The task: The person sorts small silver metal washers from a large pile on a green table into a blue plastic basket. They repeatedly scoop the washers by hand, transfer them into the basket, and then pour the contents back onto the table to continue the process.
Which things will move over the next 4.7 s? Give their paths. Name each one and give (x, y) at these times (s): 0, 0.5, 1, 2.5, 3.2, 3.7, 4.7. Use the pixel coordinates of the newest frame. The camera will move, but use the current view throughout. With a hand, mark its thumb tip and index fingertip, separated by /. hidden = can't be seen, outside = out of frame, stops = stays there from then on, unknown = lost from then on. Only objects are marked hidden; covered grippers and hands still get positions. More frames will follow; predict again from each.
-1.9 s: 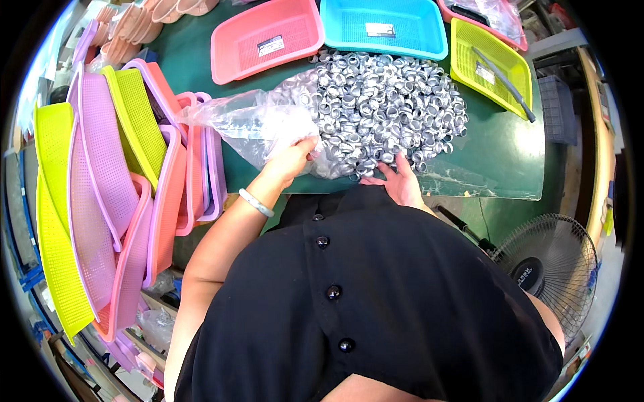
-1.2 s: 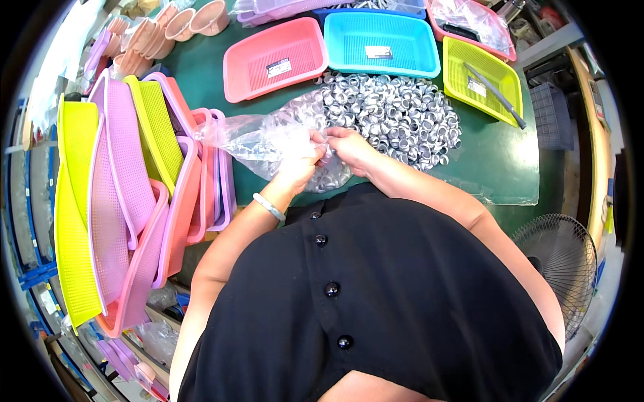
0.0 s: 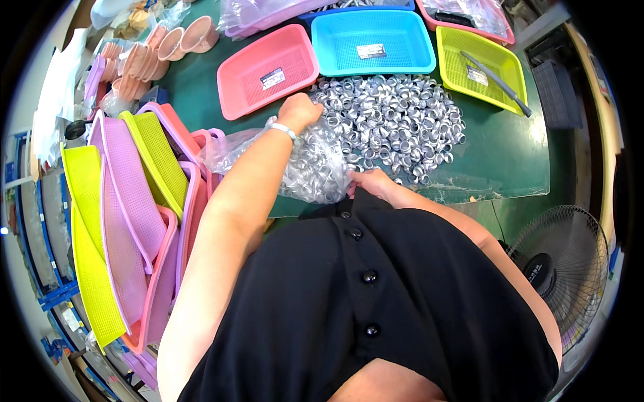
clear plastic bag: (300, 161) (300, 162) (317, 151) (237, 131) stops
left hand: (313, 108)/(306, 107) (305, 97)/(306, 101) (269, 94)/(268, 98) (299, 184)/(293, 171) (358, 113)/(342, 99) (346, 107)/(342, 98) (353, 92)/(353, 84)
right hand: (348, 175)/(349, 180) (357, 162)/(362, 165) (370, 127)/(376, 132) (408, 83)/(408, 83) (367, 109)/(378, 89) (365, 100)/(370, 90) (378, 89)/(373, 86)

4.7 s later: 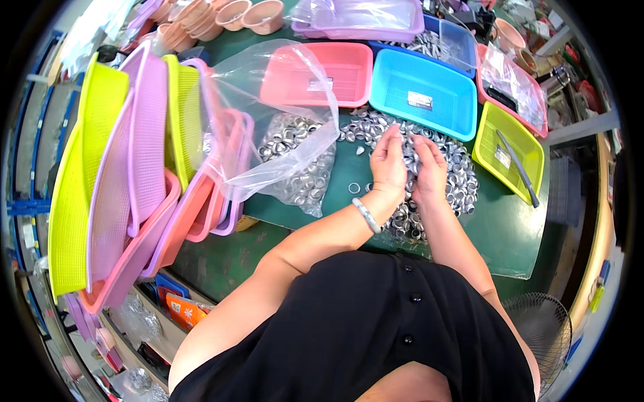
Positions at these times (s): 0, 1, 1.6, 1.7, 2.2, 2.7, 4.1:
clear plastic bag: (277, 129) (278, 153) (284, 135) stops
left hand: (396, 135)/(398, 127) (228, 103)/(248, 100) (371, 204)/(369, 171) (379, 216)/(377, 173) (442, 162)/(439, 148) (419, 120)/(447, 148) (442, 169)/(439, 157)
right hand: (419, 141)/(415, 136) (379, 23)/(280, 50) (517, 155)/(467, 124) (508, 183)/(492, 162) (508, 209)/(492, 183) (526, 217)/(507, 182) (453, 171)/(449, 165)

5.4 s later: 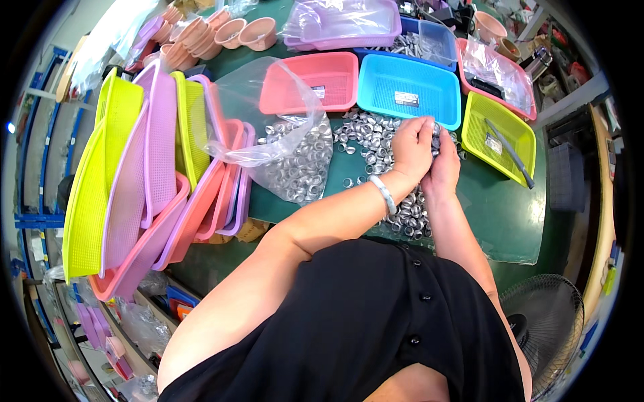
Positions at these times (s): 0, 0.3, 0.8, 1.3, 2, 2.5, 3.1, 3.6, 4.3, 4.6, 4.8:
clear plastic bag: (277, 136) (277, 136) (277, 136) (277, 136) (277, 136) (294, 153) (295, 157) (308, 160) (292, 160) (296, 160) (298, 159)
heap of silver metal washers: (402, 166) (376, 201) (376, 201) (411, 172) (408, 164) (392, 174) stops
left hand: (428, 122)/(428, 122) (312, 45)/(317, 41) (310, 168)/(308, 146) (394, 209)/(390, 162) (396, 189)/(387, 157) (264, 108)/(252, 108) (318, 217)/(313, 211) (314, 179)/(300, 146) (253, 145)/(251, 124) (261, 151)/(257, 126) (266, 144)/(265, 116)
right hand: (444, 131)/(434, 124) (340, 44)/(326, 40) (415, 137)/(429, 107) (409, 216)/(436, 187) (408, 186)/(433, 164) (409, 184)/(425, 164) (409, 184)/(423, 161) (414, 186)/(420, 162) (430, 174)/(432, 168) (429, 150)/(429, 137) (365, 117)/(363, 107)

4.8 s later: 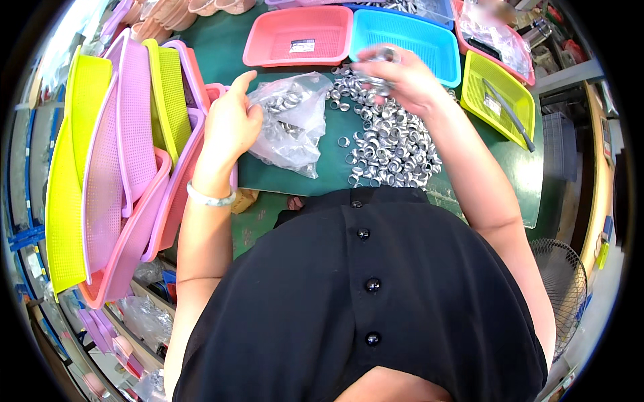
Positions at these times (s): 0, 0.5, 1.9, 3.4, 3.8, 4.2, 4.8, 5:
clear plastic bag: (288, 121) (279, 126) (270, 92) stops
light blue plastic basket: (408, 42) (408, 42) (408, 42) (443, 157) (349, 134) (315, 125) (291, 134) (296, 142)
black pedestal fan: (551, 286) (551, 286) (551, 286) (551, 286) (551, 286) (551, 286) (546, 310) (541, 310)
left hand: (253, 106)/(249, 76) (231, 96)/(223, 79) (375, 92)/(377, 86) (361, 129)/(397, 149) (280, 164)/(293, 140) (243, 160)/(257, 134) (233, 201)/(238, 169) (237, 217)/(242, 182)
right hand: (364, 70)/(360, 61) (266, 65)/(256, 74) (414, 88)/(368, 81) (481, 233)/(486, 225) (472, 236)/(486, 227) (477, 272)/(477, 280) (504, 262)/(510, 269) (501, 260)/(509, 268)

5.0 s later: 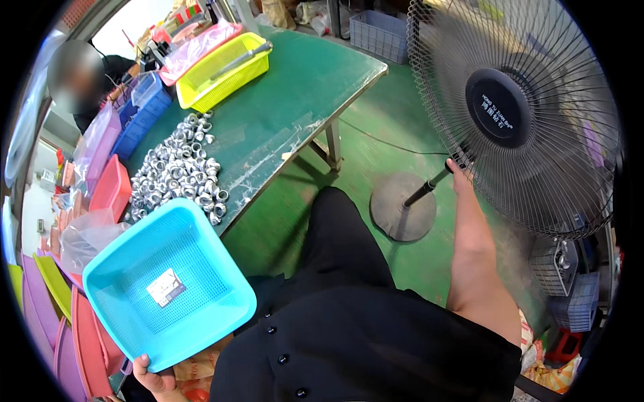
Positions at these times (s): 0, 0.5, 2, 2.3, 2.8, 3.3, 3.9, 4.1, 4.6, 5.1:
light blue plastic basket: (168, 285) (185, 348) (228, 282) (235, 272) (233, 272) (236, 276) (230, 281) (232, 283) (231, 285) (228, 290)
black pedestal fan: (497, 109) (460, 74) (424, 66) stops
heap of silver metal washers: (179, 169) (179, 169) (179, 169) (183, 193) (172, 218) (182, 218) (197, 263) (203, 286) (238, 278) (236, 284)
left hand: (142, 359)/(140, 335) (180, 401)/(171, 387) (217, 318)/(219, 304) (218, 308)/(223, 292) (217, 308)/(223, 292) (225, 318)/(232, 300) (216, 319)/(219, 302) (219, 323)/(220, 305) (223, 325)/(224, 309) (223, 329)/(220, 312)
right hand: (442, 162)/(457, 154) (444, 153)/(455, 151) (250, 175)/(242, 160) (189, 183)/(184, 167) (200, 238)/(189, 223) (155, 214)/(145, 201) (188, 266)/(171, 258) (189, 271)/(177, 264) (185, 243)/(179, 235) (169, 282)/(152, 271)

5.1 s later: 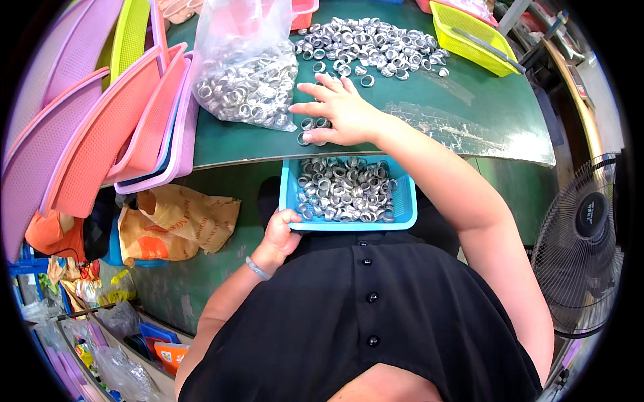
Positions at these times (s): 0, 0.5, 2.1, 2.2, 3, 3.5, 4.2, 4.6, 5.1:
clear plastic bag: (245, 66) (245, 66) (260, 48) (256, 46) (254, 55) (252, 61) (268, 69) (257, 70) (254, 70)
light blue plastic basket: (347, 191) (339, 189) (446, 24) (436, 19) outside outside outside outside outside
heap of silver metal washers: (345, 189) (334, 189) (459, 30) (451, 24) outside outside outside outside outside
left hand: (297, 218)/(304, 199) (289, 217)/(301, 197) (306, 89)/(292, 92) (314, 91)/(291, 94) outside outside (245, 49)/(251, 45) (219, 13)/(235, 10) outside
right hand: (310, 135)/(299, 109) (341, 198)/(326, 185) (523, 70)/(498, 47) (518, 60)/(492, 39) outside outside outside outside unknown

